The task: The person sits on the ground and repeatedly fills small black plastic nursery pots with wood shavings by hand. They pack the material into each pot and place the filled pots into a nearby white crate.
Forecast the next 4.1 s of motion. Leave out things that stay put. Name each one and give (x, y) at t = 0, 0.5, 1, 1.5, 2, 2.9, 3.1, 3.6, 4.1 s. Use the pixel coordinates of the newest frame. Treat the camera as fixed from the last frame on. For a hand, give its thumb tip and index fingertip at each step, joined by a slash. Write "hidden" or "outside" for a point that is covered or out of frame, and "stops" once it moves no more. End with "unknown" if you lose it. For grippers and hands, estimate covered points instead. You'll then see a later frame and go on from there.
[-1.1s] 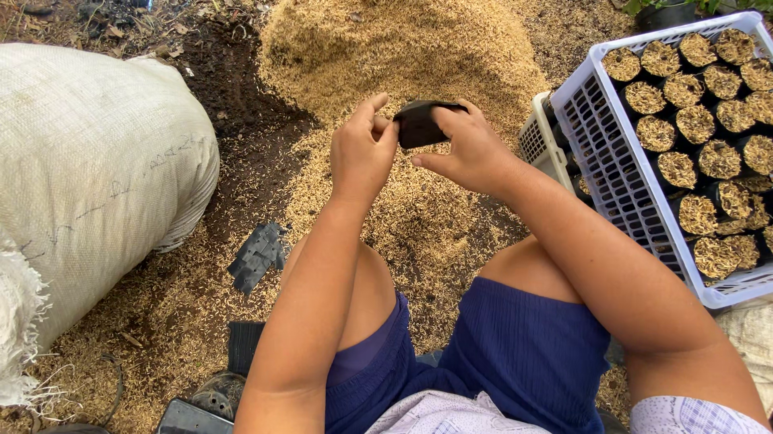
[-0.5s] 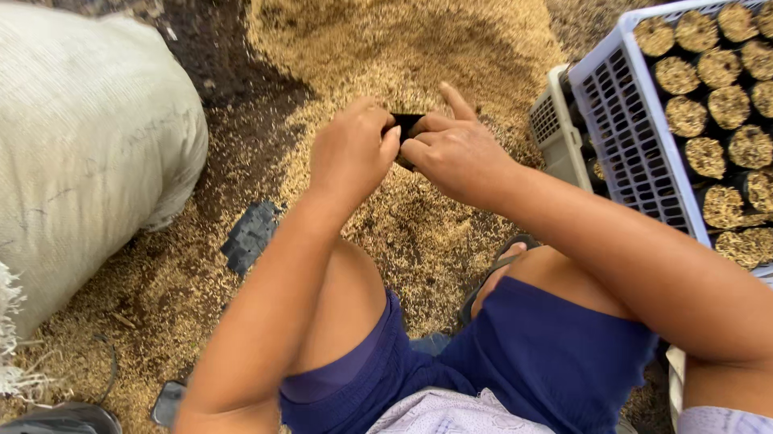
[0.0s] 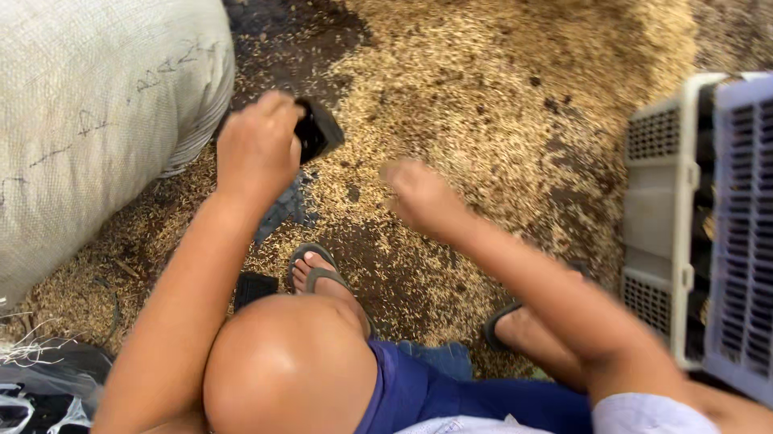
small black plastic nursery pot: (312, 129) (295, 212) (357, 193) (366, 197) stops
left hand: (288, 135)/(298, 119) (278, 219)/(282, 205) (348, 199)/(352, 178) (358, 203)/(361, 181) (362, 206)/(364, 181) (362, 207)/(363, 186) (363, 210)/(365, 188) (367, 211)/(366, 197) (362, 212)/(354, 192)
right hand: (390, 206)/(381, 180) (359, 260)/(345, 233) (431, 190)/(442, 141) (412, 177)/(410, 163) (391, 169)/(384, 172) (406, 194)/(407, 174) (433, 153)/(440, 142) (431, 199)/(432, 196) (467, 76)/(489, 40)

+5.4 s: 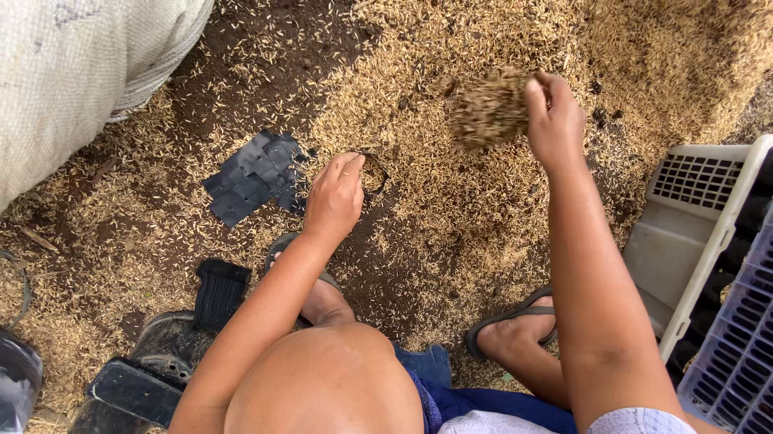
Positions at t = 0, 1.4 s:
left hand: (358, 181)/(361, 157) (348, 184)/(346, 171)
right hand: (523, 90)/(526, 84) (491, 114)/(482, 106)

